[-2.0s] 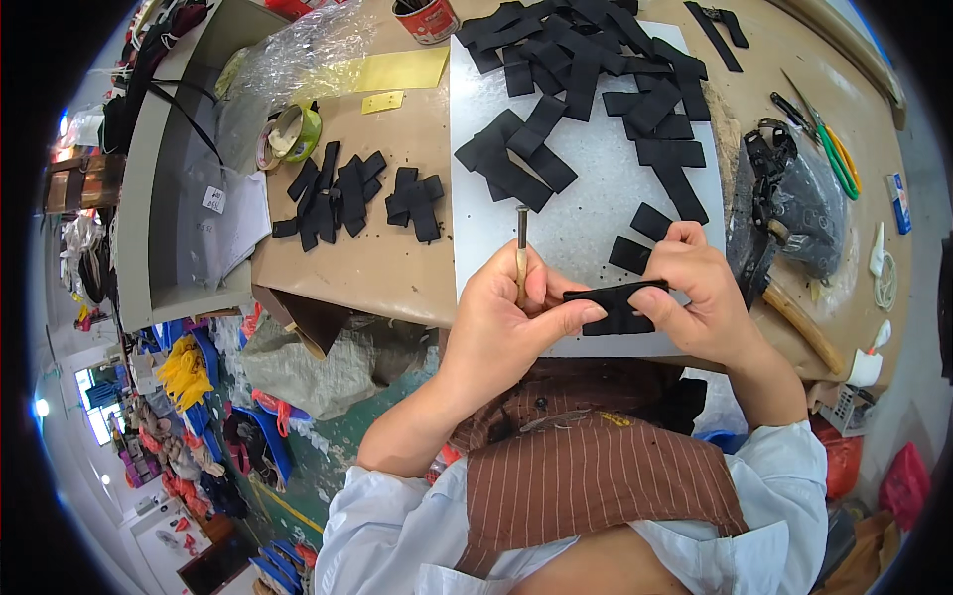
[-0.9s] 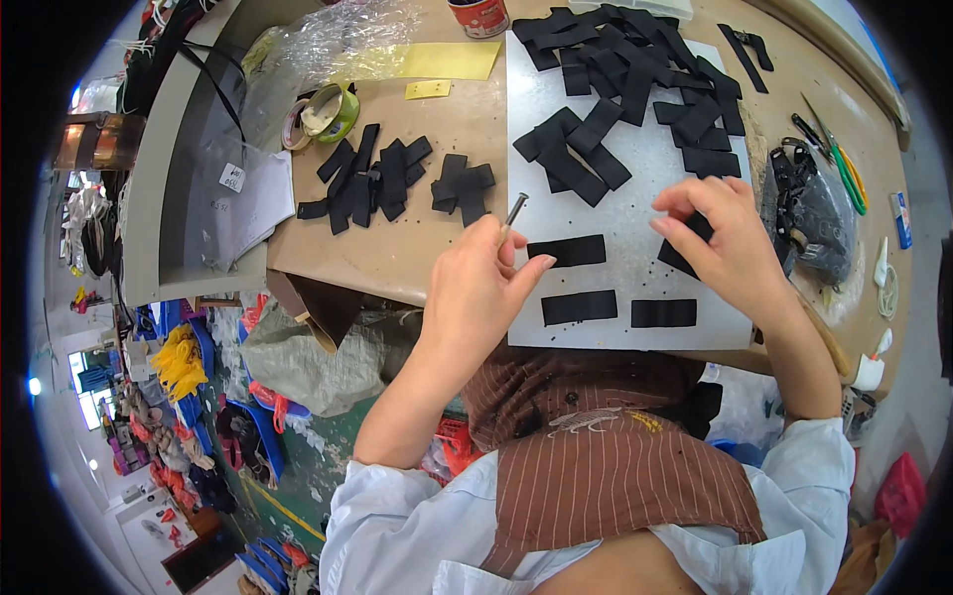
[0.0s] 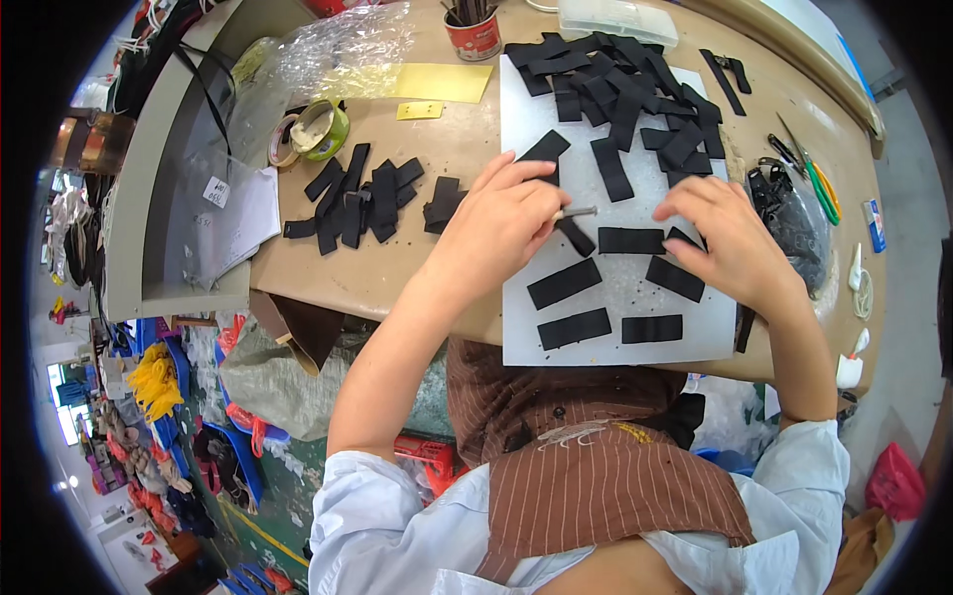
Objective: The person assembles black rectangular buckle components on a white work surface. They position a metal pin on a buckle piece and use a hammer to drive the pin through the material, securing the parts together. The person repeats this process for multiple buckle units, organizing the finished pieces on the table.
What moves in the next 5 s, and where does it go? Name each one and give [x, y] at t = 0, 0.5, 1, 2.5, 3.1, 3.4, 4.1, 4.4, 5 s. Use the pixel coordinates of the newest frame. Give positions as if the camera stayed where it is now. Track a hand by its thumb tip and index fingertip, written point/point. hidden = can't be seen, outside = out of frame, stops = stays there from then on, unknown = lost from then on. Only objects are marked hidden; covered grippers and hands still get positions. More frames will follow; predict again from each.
metal punch with tan grip: [572, 213] [518, 216] [520, 141] [641, 254] [587, 357] [530, 347] [587, 197] [573, 222] [615, 343]
black elastic strip: [573, 327] [573, 327] [573, 327] [573, 327] [588, 345] [551, 323] [546, 317] stops
black elastic strip: [652, 329] [652, 329] [652, 329] [690, 323] [698, 336] stops
black elastic strip: [675, 278] [675, 278] [675, 278] [689, 294] hidden hidden [715, 310] stops
black elastic strip: [682, 241] [682, 241] [682, 241] [700, 257] [719, 275] [730, 284] stops
black elastic strip: [630, 239] [632, 241] [632, 241] [650, 272] [635, 323] [622, 329] [629, 335] stops
black elastic strip: [612, 168] [627, 188] [633, 206] [652, 244] [637, 293] [628, 303] [630, 305] stops
black elastic strip: [543, 152] [543, 152] [549, 153] [558, 168] [558, 168] [558, 168] [589, 209] [585, 202] [586, 195]
black elastic strip: [575, 235] [577, 244] [577, 244] [577, 244] [577, 244] [577, 244] [577, 244] [587, 259] [574, 254]
black elastic strip: [578, 190] [578, 190] [578, 190] [578, 190] [578, 190] [578, 190] [592, 215] [598, 227] [601, 221]
black elastic strip: [682, 144] [682, 144] [682, 144] [682, 144] [682, 144] [682, 144] [682, 144] [682, 137] [645, 252]
left hand: [547, 222]/[544, 219] [536, 254]/[518, 218] [543, 186]/[521, 175] [620, 272]/[608, 265] [588, 365]/[556, 362] [540, 340]/[513, 359] [579, 228]/[596, 193] [570, 245]/[569, 230] [601, 347]/[586, 343]
right hand: [678, 243]/[671, 217] [652, 203]/[639, 182] [706, 199]/[709, 178] [693, 307]/[691, 285] [662, 307]/[663, 281] [643, 330]/[641, 303] [732, 183]/[716, 164] [707, 141]/[690, 121] [662, 249]/[650, 237]

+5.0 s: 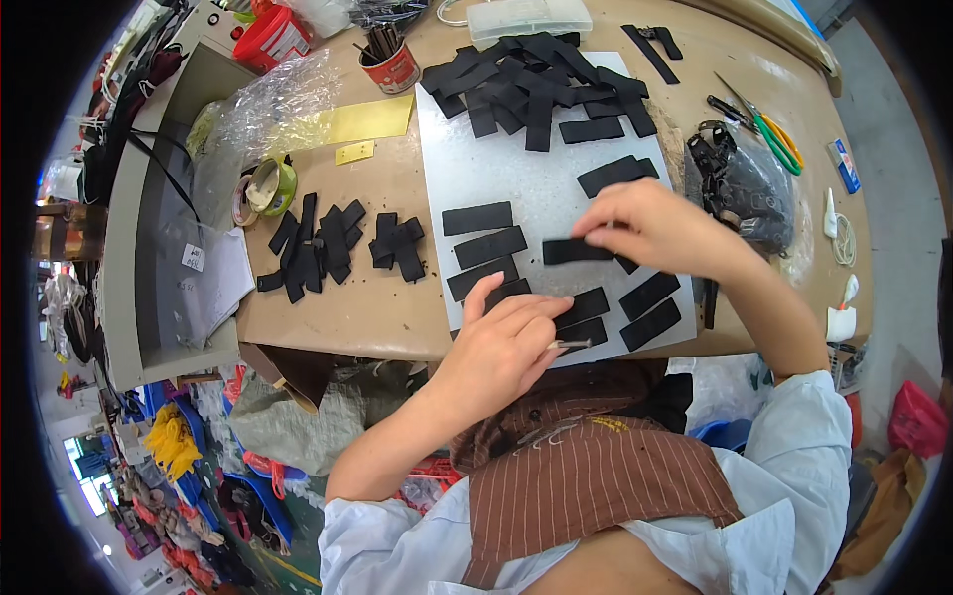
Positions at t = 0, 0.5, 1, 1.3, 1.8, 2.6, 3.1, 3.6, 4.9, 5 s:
metal punch with tan grip: [566, 345] [488, 217] [630, 342] [573, 271] [489, 178] [554, 127] [489, 112] [535, 100] [456, 148] [458, 148]
black elastic strip: [651, 324] [651, 324] [660, 327] [669, 309] [664, 330] stops
black elastic strip: [637, 174] [635, 191] [652, 234] [658, 226] stops
black elastic strip: [644, 207] [644, 207] [654, 254] stops
black elastic strip: [608, 174] [626, 191] [643, 227] [640, 185] [642, 203] stops
black elastic strip: [591, 129] [591, 129] [591, 129] [591, 129] [586, 137] [577, 230] stops
black elastic strip: hidden hidden hidden hidden hidden [611, 112] [635, 177] stops
black elastic strip: hidden hidden hidden hidden hidden hidden [600, 110] [625, 156] stops
black elastic strip: hidden hidden hidden hidden hidden [629, 66] [629, 66] [633, 74] [615, 139] [615, 139]
black elastic strip: hidden hidden hidden hidden hidden hidden [505, 129] [485, 197] stops
black elastic strip: hidden hidden hidden hidden hidden hidden hidden [538, 106] [481, 164] [483, 163]
left hand: [554, 350]/[533, 350] [498, 242]/[489, 227] [611, 354]/[591, 348] [620, 327]/[605, 327] [507, 208]/[495, 188] [541, 159]/[528, 149] [492, 133]/[477, 141] [525, 118]/[508, 115] [459, 162]/[439, 173] [460, 162]/[442, 174]
right hand: [598, 243]/[586, 232] [638, 200]/[627, 177] [650, 244]/[641, 214] [644, 182]/[641, 178] [601, 148]/[596, 124] [636, 121]/[635, 106] [615, 127]/[608, 109] [637, 96]/[634, 82] [642, 115]/[632, 110] [645, 120]/[635, 115]

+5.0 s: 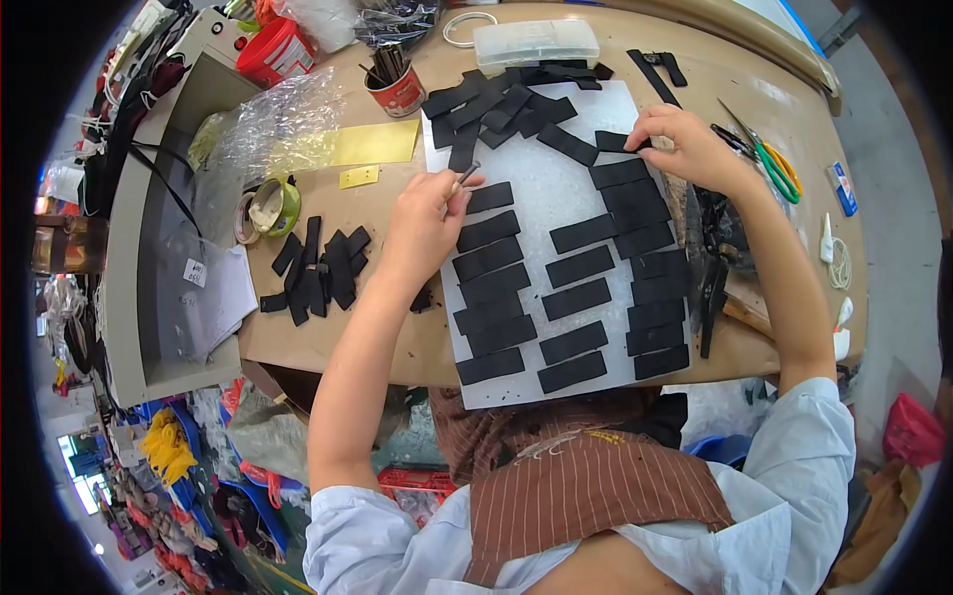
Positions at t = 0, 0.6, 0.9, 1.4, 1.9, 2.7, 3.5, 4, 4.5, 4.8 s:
metal punch with tan grip: [463, 178] [342, 220] [310, 317] [388, 366] [419, 323] [428, 192] [451, 195] [397, 184] [479, 136] [463, 147]
hammer with wooden handle: hidden hidden [737, 312] [759, 312] [764, 289] [505, 175] [401, 75] [473, 108] [583, 135] [588, 145]
black elastic strip: [488, 196] [476, 205] [476, 205] [476, 205] [476, 205] [476, 205] [476, 205] [476, 205] [486, 165] [491, 193]
left hand: [464, 192]/[446, 204] [373, 222]/[379, 229] [318, 317]/[324, 304] [401, 370]/[402, 356] [434, 320]/[436, 308] [443, 200]/[450, 193] [453, 206]/[452, 202] [412, 189]/[412, 181] [485, 187]/[469, 173] [418, 172]/[419, 170]
right hand: [648, 150]/[638, 146] [652, 155]/[639, 142] [747, 289]/[746, 269] [784, 337]/[789, 323] [771, 310]/[762, 298] [590, 206]/[606, 199] [594, 107]/[605, 129] [617, 133]/[634, 160] [662, 172]/[672, 194] [659, 183]/[668, 203]

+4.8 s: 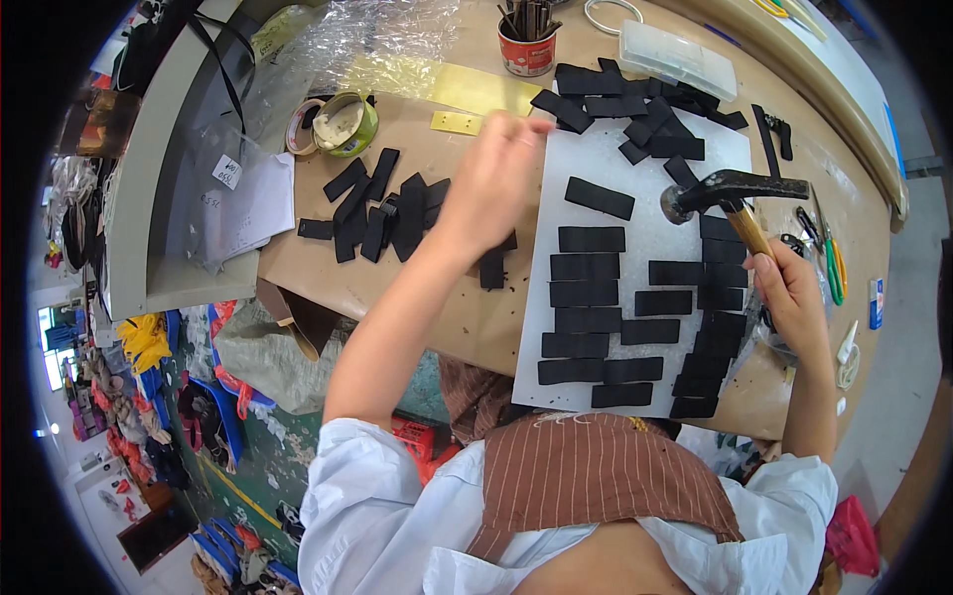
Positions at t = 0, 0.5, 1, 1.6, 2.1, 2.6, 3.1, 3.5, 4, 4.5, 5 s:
metal punch with tan grip: [589, 140] [557, 149] [570, 153] [564, 154] [563, 165] [618, 165] [618, 165] [611, 165] [628, 181] [537, 186] [555, 201]
hammer with wooden handle: [744, 223] [683, 222] [698, 191] [727, 162] [701, 135] [806, 218] [924, 199] [827, 171] [910, 279] [797, 228] [751, 235]
left hand: [541, 150]/[543, 149] [569, 164]/[576, 160] [575, 172]/[574, 170] [573, 172]/[566, 177] [570, 179]/[565, 170] [624, 187]/[620, 191] [629, 187]/[623, 188] [622, 188]/[611, 188] [632, 200]/[622, 196] [562, 202]/[568, 197] [566, 220]/[570, 216]
right hand: [756, 256]/[752, 272] [700, 249]/[723, 259] [730, 220]/[742, 232] [755, 200]/[755, 226] [751, 180]/[746, 201] [813, 256]/[791, 264] [928, 216]/[895, 211] [815, 229]/[794, 241] [910, 235]/[890, 220] [808, 261]/[787, 269] [762, 269]/[757, 286]

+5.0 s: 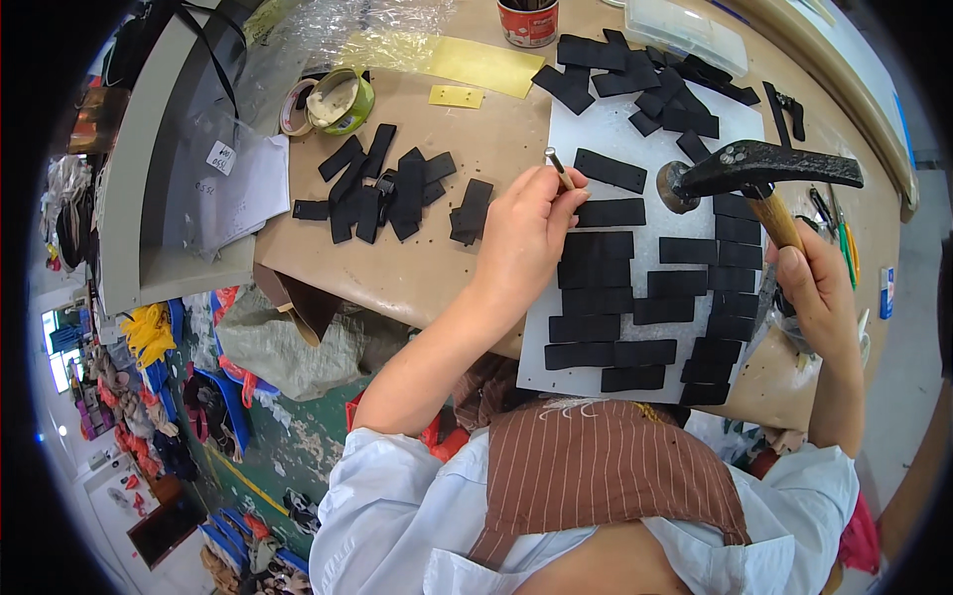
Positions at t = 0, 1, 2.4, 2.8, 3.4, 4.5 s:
metal punch with tan grip: [561, 173] [563, 169] [622, 168] [631, 175] [649, 189] [548, 198]
hammer with wooden handle: [770, 211] [789, 163] [930, 189] [757, 187] [918, 291] [759, 240]
left hand: [574, 193]/[577, 189] [576, 195]/[569, 198] [635, 191]/[635, 192] [635, 207]/[626, 198] [646, 213]/[638, 203] [562, 218]/[568, 212]
right hand: [782, 247]/[775, 266] [812, 205]/[789, 223] [924, 220]/[897, 213] [795, 234]/[788, 234] unknown

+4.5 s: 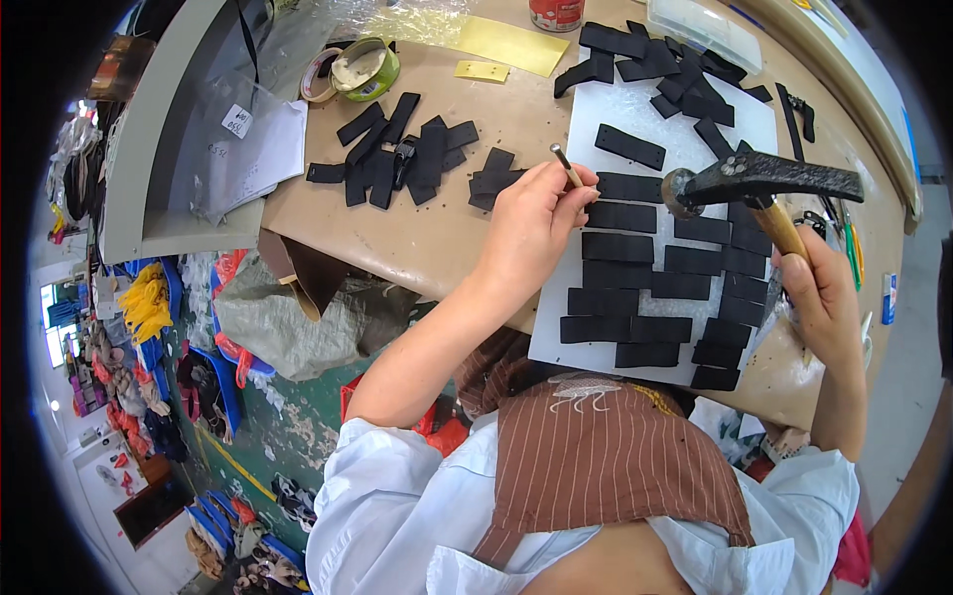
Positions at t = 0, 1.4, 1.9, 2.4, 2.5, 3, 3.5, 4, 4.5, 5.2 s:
metal punch with tan grip: [570, 170] [594, 160] [636, 171] [673, 197] [668, 194] [643, 179] [562, 169] [573, 207] [581, 203] [583, 206]
hammer with wooden handle: [774, 220] [874, 191] [859, 229] hidden [782, 229] [924, 329] [841, 244] [778, 262] [940, 245] [930, 284]
left hand: [583, 190]/[589, 185] [620, 189]/[609, 181] [647, 194]/[648, 193] [657, 207]/[652, 201] [652, 212]/[643, 205] [651, 207]/[646, 200] [597, 190]/[598, 187] [586, 225]/[593, 217] [592, 227]/[597, 217] [597, 230]/[587, 231]
right hand: [786, 251]/[787, 268] [876, 243]/[840, 250] [863, 268]/[837, 266] [930, 263]/[900, 252] [812, 262]/[804, 255] unknown

